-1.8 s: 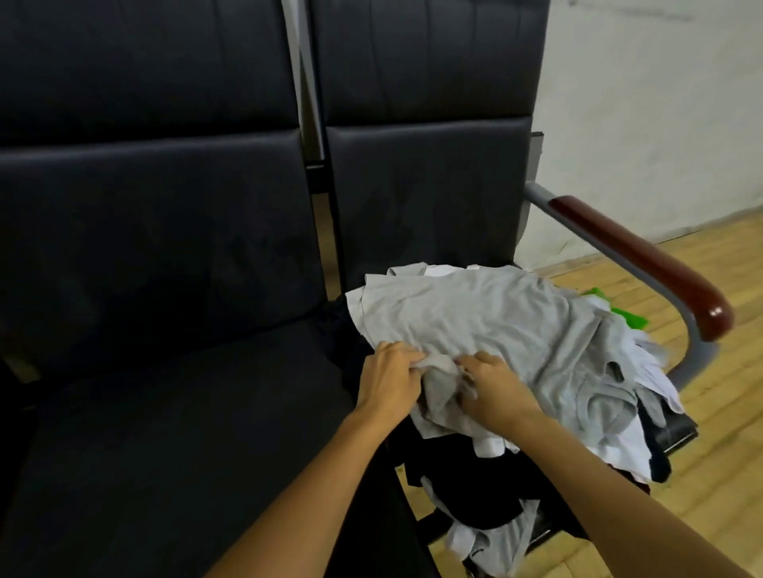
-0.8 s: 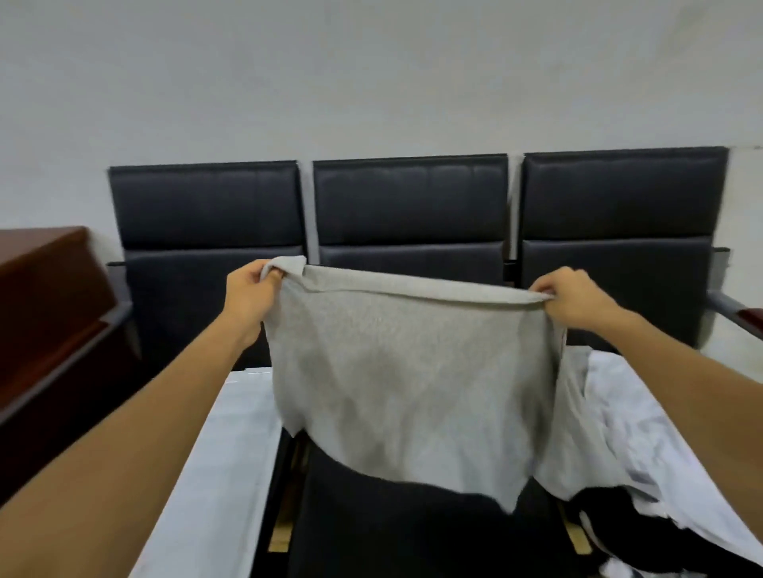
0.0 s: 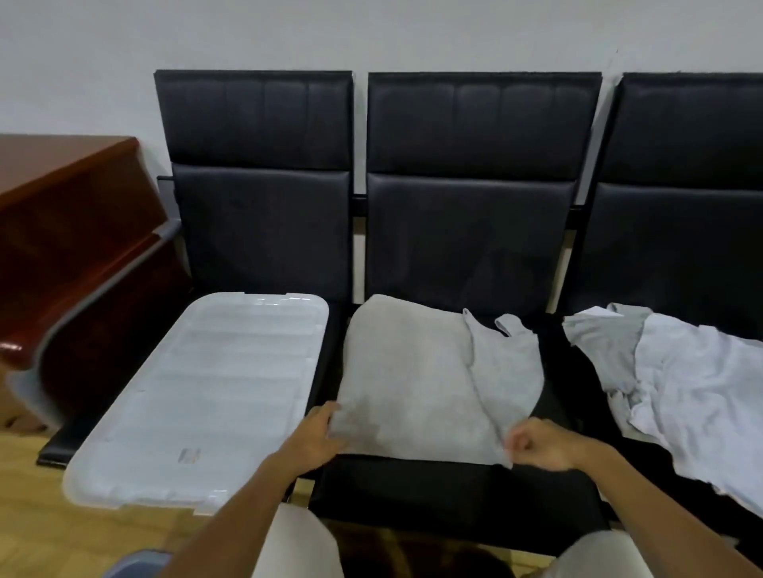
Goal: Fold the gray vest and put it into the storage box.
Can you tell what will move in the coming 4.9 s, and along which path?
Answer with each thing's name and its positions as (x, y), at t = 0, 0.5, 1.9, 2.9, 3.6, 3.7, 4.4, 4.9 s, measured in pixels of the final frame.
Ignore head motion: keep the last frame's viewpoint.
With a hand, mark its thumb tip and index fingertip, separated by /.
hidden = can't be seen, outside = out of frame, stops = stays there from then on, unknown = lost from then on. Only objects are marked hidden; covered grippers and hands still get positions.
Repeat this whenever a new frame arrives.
gray vest: (423, 381) (430, 388) (473, 393) (523, 399) (536, 401) (533, 401) (449, 400) (464, 411)
left hand: (352, 439)/(345, 419) (375, 447)/(360, 454) (543, 358)/(550, 364) (609, 336)/(605, 333) (631, 336)/(646, 335) (630, 331)/(640, 332) (450, 333)/(462, 340) (508, 352)/(506, 347)
right hand: (509, 462)/(510, 461) (492, 460)/(489, 462) (532, 387)/(535, 372) (631, 401)/(653, 425) (665, 429)/(682, 428) (662, 422)/(671, 420) (513, 402)/(521, 409) (532, 453)/(540, 435)

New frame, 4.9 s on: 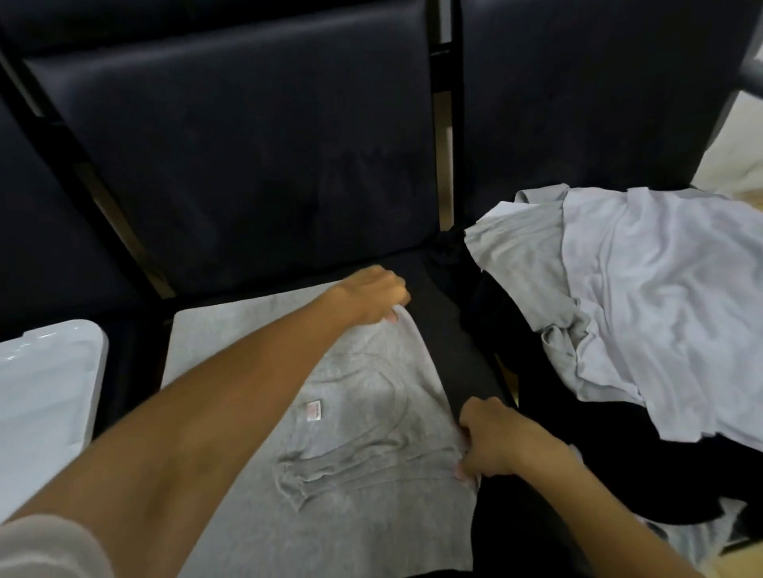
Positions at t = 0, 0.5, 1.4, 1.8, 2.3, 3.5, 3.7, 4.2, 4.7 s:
gray vest: (346, 447) (327, 436) (302, 428) (307, 432) (312, 433) (360, 409) (363, 413) (325, 402) hidden
left hand: (400, 313)/(398, 303) (378, 318)/(374, 311) (330, 468)/(313, 467) (307, 439)/(303, 450) (302, 481)/(301, 456) (416, 266)/(409, 272) (428, 296)/(431, 280) (352, 274)/(326, 273) unknown
right hand: (458, 474)/(465, 433) (450, 422)/(470, 406) (441, 405)/(446, 388) (466, 411)/(451, 394) (483, 440)/(461, 435) (465, 439)/(479, 415) (467, 435)/(490, 418) (475, 370)/(505, 381) unknown

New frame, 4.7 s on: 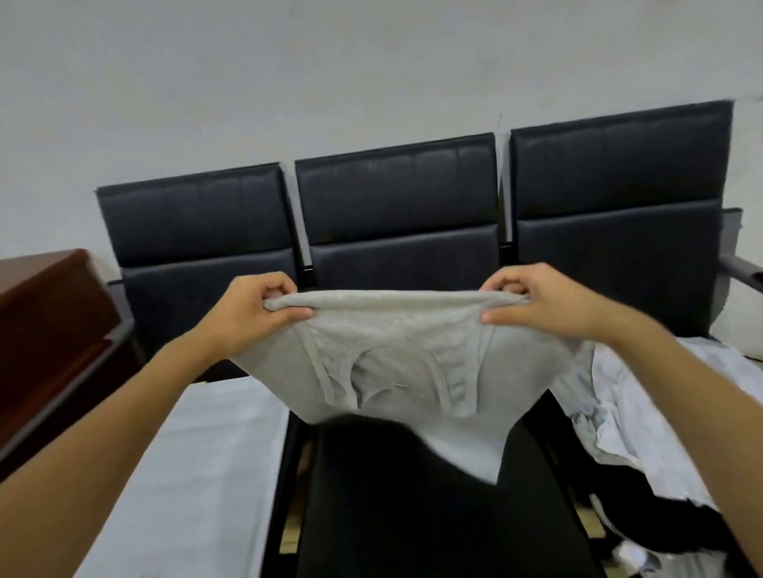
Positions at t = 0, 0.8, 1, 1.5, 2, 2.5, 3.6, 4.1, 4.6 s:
gray vest: (405, 364) (406, 485) (409, 473) (404, 423) (409, 437) (439, 447) (415, 467) (412, 436) (166, 571)
left hand: (314, 313)/(301, 309) (333, 375)/(318, 380) (340, 365)/(329, 365) (341, 381)/(333, 376) (368, 443)/(362, 450) (470, 392)/(474, 367) (420, 422)/(448, 398) (392, 414)/(382, 403) outside
right hand: (479, 321)/(481, 305) (467, 357)/(472, 365) (458, 351)/(458, 356) (465, 379)/(461, 379) (487, 449)/(501, 446) (504, 448)/(516, 449) (454, 461)/(463, 440) (436, 428)/(451, 429) (230, 524)/(217, 553)

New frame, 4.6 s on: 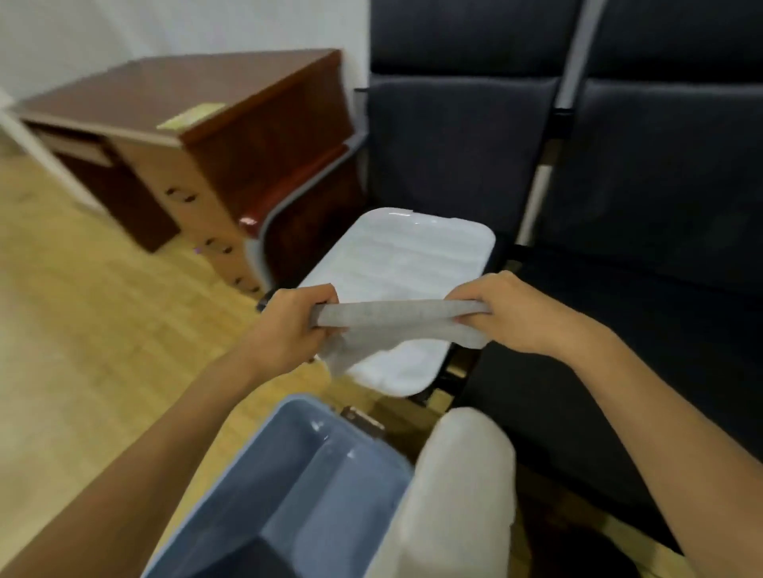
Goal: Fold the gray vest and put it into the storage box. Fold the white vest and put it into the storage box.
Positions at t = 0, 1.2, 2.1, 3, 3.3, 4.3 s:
gray vest: (399, 328) (321, 508) hidden hidden hidden hidden
white vest: outside outside outside outside outside (681, 349)
left hand: (331, 324)/(328, 328) outside/(317, 571) (519, 326)/(528, 344) outside outside outside
right hand: (464, 319)/(454, 334) (382, 487)/(374, 490) (555, 326)/(544, 346) outside outside (625, 351)/(617, 352)

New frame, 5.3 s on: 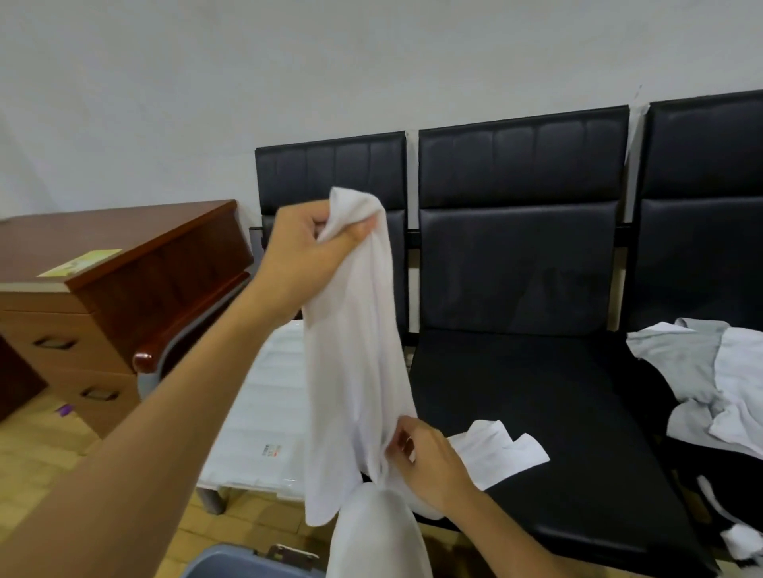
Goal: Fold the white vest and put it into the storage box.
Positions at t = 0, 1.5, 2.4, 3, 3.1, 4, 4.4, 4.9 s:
white vest: (358, 381) (500, 325) (524, 424) (554, 450) (563, 450) (611, 413) (616, 419) (596, 425)
left hand: (372, 215)/(370, 212) (394, 365)/(402, 362) (486, 500)/(469, 495) (628, 410)/(605, 370) (641, 401)/(616, 370) (731, 358)/(716, 358) (748, 370)/(750, 371) (643, 375)/(636, 363)
right hand: (378, 443)/(388, 440) (634, 395)/(631, 394) (607, 520)/(632, 535) (639, 425)/(642, 423) (640, 420)/(651, 416) (689, 385)/(684, 385) (722, 388)/(723, 401) outside

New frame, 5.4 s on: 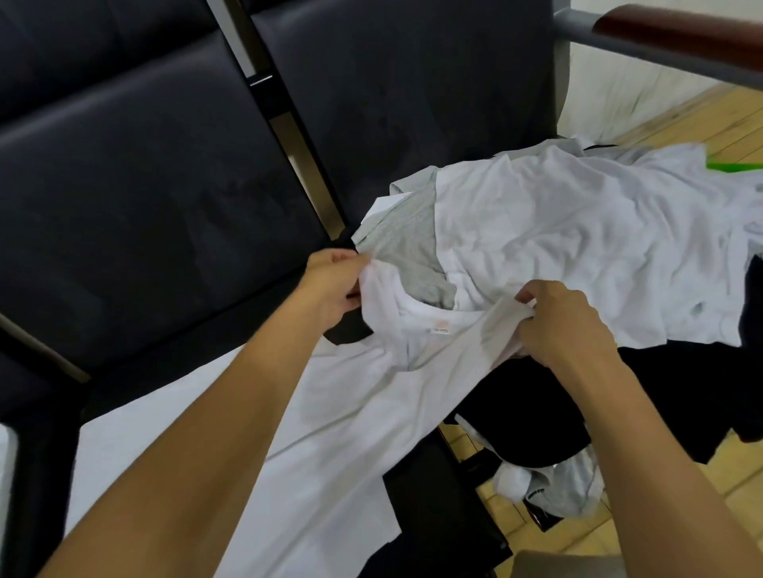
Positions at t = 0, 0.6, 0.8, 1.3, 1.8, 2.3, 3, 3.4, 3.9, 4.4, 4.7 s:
white vest: (316, 447) (351, 417) (343, 428) (260, 471) (270, 499) (353, 482) (299, 498) (230, 558) (276, 523) (129, 569) outside
left hand: (372, 258)/(366, 258) (451, 237)/(453, 221) (441, 247)/(440, 234) (417, 537)/(394, 519) outside (425, 318)/(417, 305) (387, 251)/(397, 245) (222, 396)/(229, 408) (311, 355)/(323, 358) (131, 337)/(145, 344) outside
right hand: (542, 321)/(519, 298) (514, 347)/(515, 332) (529, 312)/(527, 302) (498, 321)/(503, 303) (539, 315)/(528, 299) (525, 316)/(537, 321) (454, 337)/(456, 331) (290, 510)/(294, 503) (377, 481)/(383, 462) (305, 478)/(303, 448) (231, 420)/(199, 419)

